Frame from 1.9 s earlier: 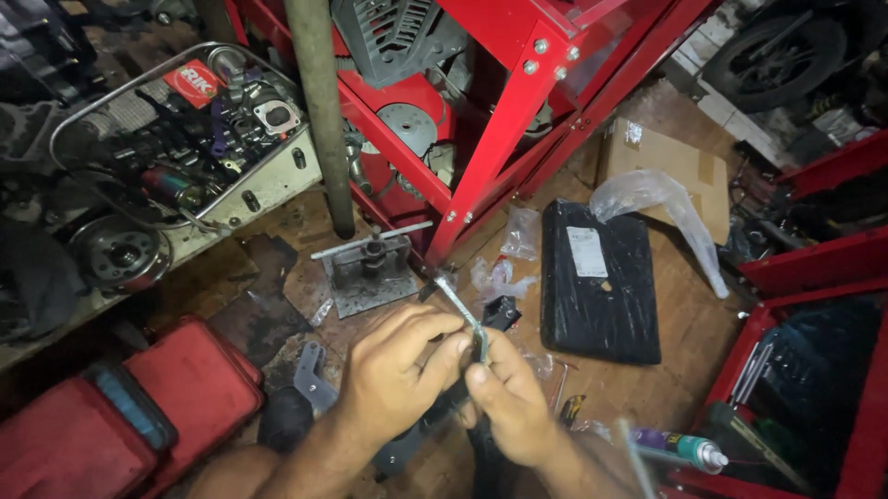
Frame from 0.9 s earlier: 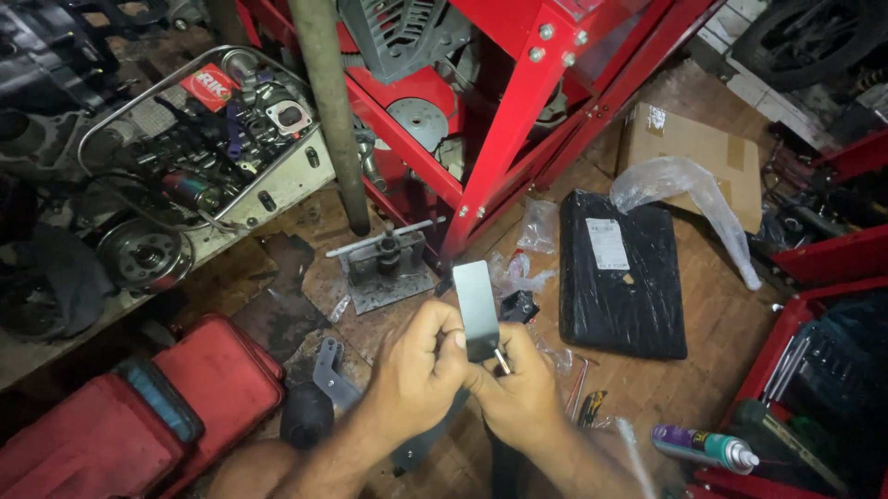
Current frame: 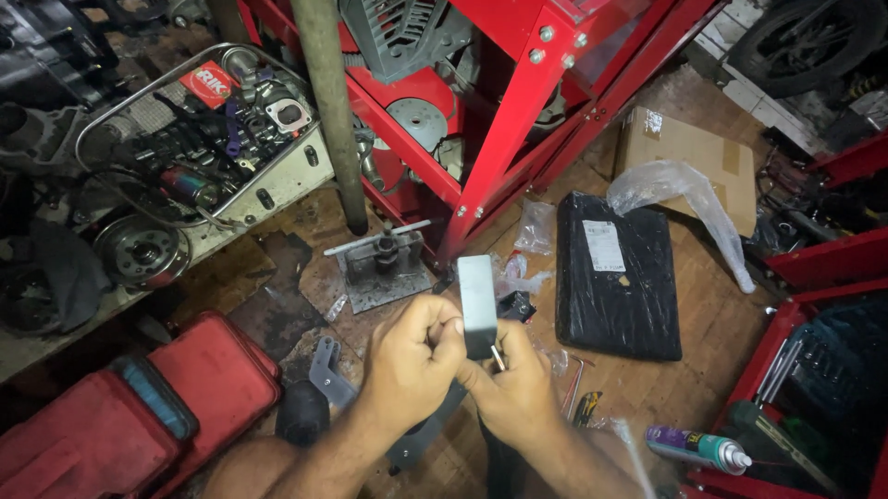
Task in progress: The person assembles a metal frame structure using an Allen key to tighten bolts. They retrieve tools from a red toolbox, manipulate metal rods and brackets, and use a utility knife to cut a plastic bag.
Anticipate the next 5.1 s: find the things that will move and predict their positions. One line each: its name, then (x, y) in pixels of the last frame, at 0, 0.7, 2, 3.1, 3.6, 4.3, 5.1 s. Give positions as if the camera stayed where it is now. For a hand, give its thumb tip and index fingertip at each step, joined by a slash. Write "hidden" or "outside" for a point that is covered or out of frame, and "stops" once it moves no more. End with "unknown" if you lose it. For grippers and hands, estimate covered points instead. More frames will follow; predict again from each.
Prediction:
bent dark metal bracket: (479, 319) (483, 317) (478, 314) (497, 331) (486, 328) (481, 354) (485, 325)
orange pencil: (498, 360) (503, 354) (505, 352) (508, 399) (517, 362) (503, 412) (502, 361)
left hand: (451, 330)/(451, 331) (464, 328)/(473, 319) (460, 323)/(464, 332) (437, 322)/(441, 327) (430, 308)/(439, 296) (426, 312)/(431, 300) (440, 310)/(436, 287)
right hand: (450, 361)/(479, 340) (455, 357)/(478, 340) (461, 358)/(474, 321) (500, 343)/(466, 322) (484, 366)/(475, 322) (492, 358)/(445, 345) (484, 367)/(468, 326)

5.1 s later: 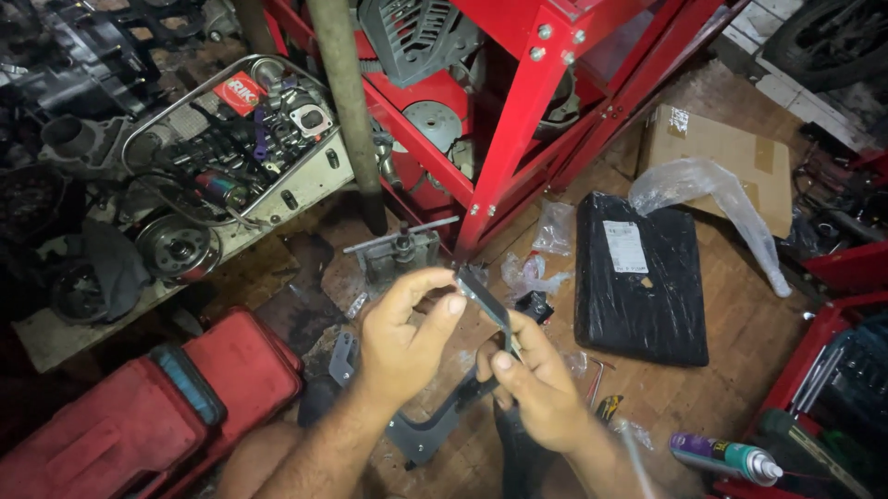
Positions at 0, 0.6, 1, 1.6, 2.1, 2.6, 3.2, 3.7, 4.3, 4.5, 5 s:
bent dark metal bracket: (499, 316) (486, 323) (490, 309) (490, 332) (490, 315) (499, 323) (527, 342) (541, 333) (573, 338) (566, 351) (563, 347)
orange pencil: (516, 352) (517, 354) (518, 356) (501, 404) (511, 351) (508, 397) (487, 416) (536, 362) (539, 356) (536, 355) (529, 352)
left hand: (454, 299)/(451, 278) (440, 296)/(444, 305) (445, 287)/(449, 299) (442, 289)/(446, 303) (458, 288)/(456, 300) (448, 286)/(452, 300) (494, 354)/(492, 342) (504, 374)/(494, 352) (493, 350)/(488, 343) (485, 336)/(484, 337) (475, 326)/(481, 340)
right hand: (498, 357)/(484, 318) (488, 356)/(464, 325) (486, 356)/(493, 308) (495, 345)/(457, 323) (489, 354)/(477, 320) (500, 345)/(470, 320) (551, 324)/(504, 294) (575, 328)/(541, 290) (573, 362)/(573, 307) (546, 361)/(564, 339) (549, 361)/(565, 353)

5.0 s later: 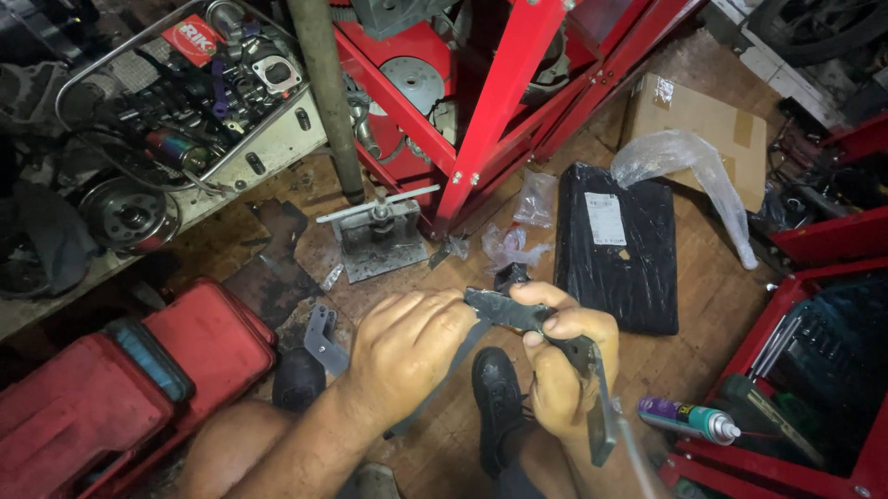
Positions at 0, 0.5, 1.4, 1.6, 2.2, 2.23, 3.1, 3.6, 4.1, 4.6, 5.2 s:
bent dark metal bracket: (552, 326) (573, 318) (552, 339) (552, 338) (562, 333) (562, 333) (562, 336) (566, 334) (550, 336) (558, 315) (542, 297)
orange pencil: (516, 330) (498, 354) hidden hidden hidden hidden hidden hidden hidden hidden (519, 365)
left hand: (460, 304)/(466, 318) (472, 311)/(465, 329) (471, 307)/(463, 308) (462, 301)/(468, 306) (475, 306)/(467, 300) (476, 305)/(466, 299) (476, 301)/(475, 306) (475, 299)/(469, 308) (468, 291)/(463, 306) (471, 305)/(469, 308) (479, 306)/(477, 291)
right hand: (536, 340)/(554, 332) (539, 333)/(569, 309) (523, 335)/(541, 326) (525, 333)/(543, 327) (530, 327)/(552, 315) (530, 326)/(551, 314) (531, 331)/(553, 324) (534, 327)/(557, 316) (522, 333)/(546, 326) (528, 313)/(555, 303) (535, 298)/(515, 287)

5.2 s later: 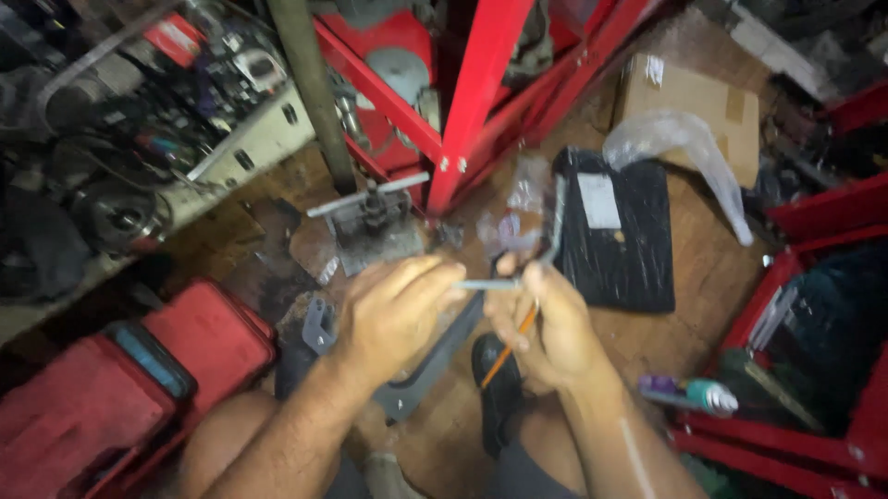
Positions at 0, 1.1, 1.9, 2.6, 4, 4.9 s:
bent dark metal bracket: (530, 274) (464, 323) (430, 354) (438, 356) (449, 333) (449, 337)
orange pencil: (511, 344) (601, 286) (670, 338) (560, 304) (550, 334) (550, 334)
left hand: (465, 285)/(463, 270) (449, 352)/(450, 325) (422, 388)/(409, 371) (434, 379)/(420, 363) (444, 364)/(427, 359) (446, 362)/(434, 354)
right hand: (524, 276)/(504, 266) (547, 286)/(559, 253) (656, 270)/(660, 262) (534, 313)/(540, 308) (550, 301)/(544, 295) (456, 341)/(458, 340)

